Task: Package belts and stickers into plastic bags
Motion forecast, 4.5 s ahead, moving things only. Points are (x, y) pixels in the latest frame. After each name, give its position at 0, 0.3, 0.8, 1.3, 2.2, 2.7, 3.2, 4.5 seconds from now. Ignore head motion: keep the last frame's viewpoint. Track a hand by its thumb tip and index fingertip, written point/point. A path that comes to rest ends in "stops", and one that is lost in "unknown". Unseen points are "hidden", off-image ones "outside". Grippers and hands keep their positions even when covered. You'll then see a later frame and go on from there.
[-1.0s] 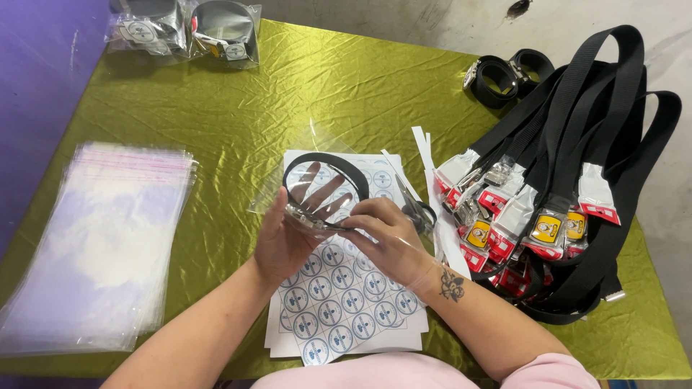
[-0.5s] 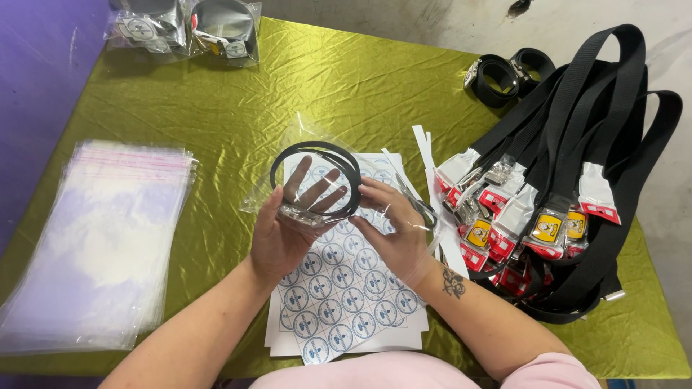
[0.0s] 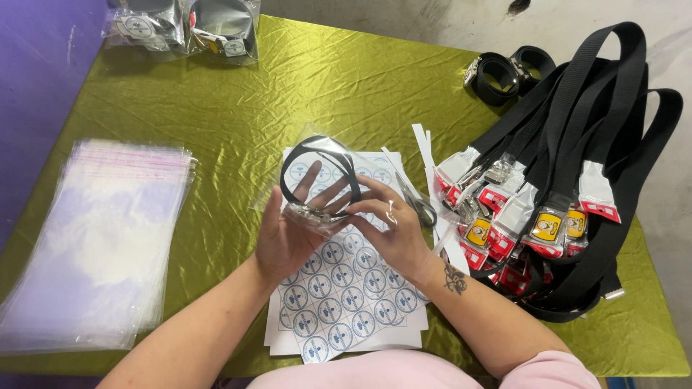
coiled black belt in clear plastic bag: (320, 184) (325, 173) (321, 183) (313, 176) (299, 154) stops
black-handled scissors: (417, 205) (417, 205) (417, 205) (417, 205) (403, 197) (409, 196) (392, 199) (362, 223)
left hand: (273, 184)/(321, 162) (244, 152)/(292, 149) (291, 177)/(292, 166) (301, 189)/(278, 153) (314, 197)/(316, 191) (367, 262)/(375, 229) (352, 242)/(350, 204) (327, 232)/(315, 202)
right hand: (352, 215)/(349, 206) (355, 201)/(355, 196) (344, 207)/(344, 197) (355, 191)/(348, 181) (414, 205)/(417, 194) (421, 215)/(427, 203) (410, 228)/(410, 215) (370, 260)/(362, 243)

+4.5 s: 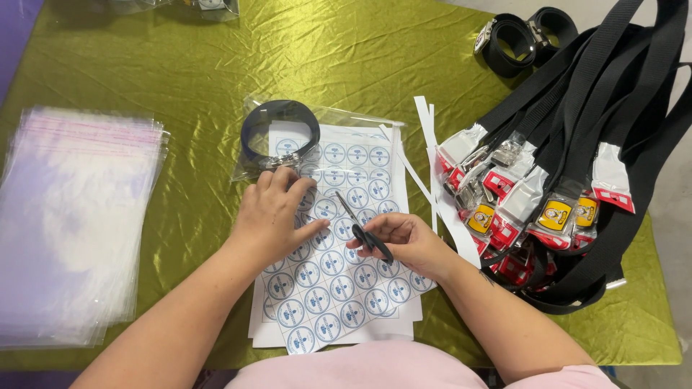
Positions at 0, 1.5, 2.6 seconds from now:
black-handled scissors: (361, 230) (363, 224) (361, 256)
strip of two round blue stickers: (316, 206) (323, 205) (329, 193)
left hand: (321, 220)/(308, 186) (312, 213)/(315, 197) (322, 204)/(313, 209)
right hand: (367, 254)/(359, 235) (369, 248)/(361, 232) (365, 294)/(351, 265)

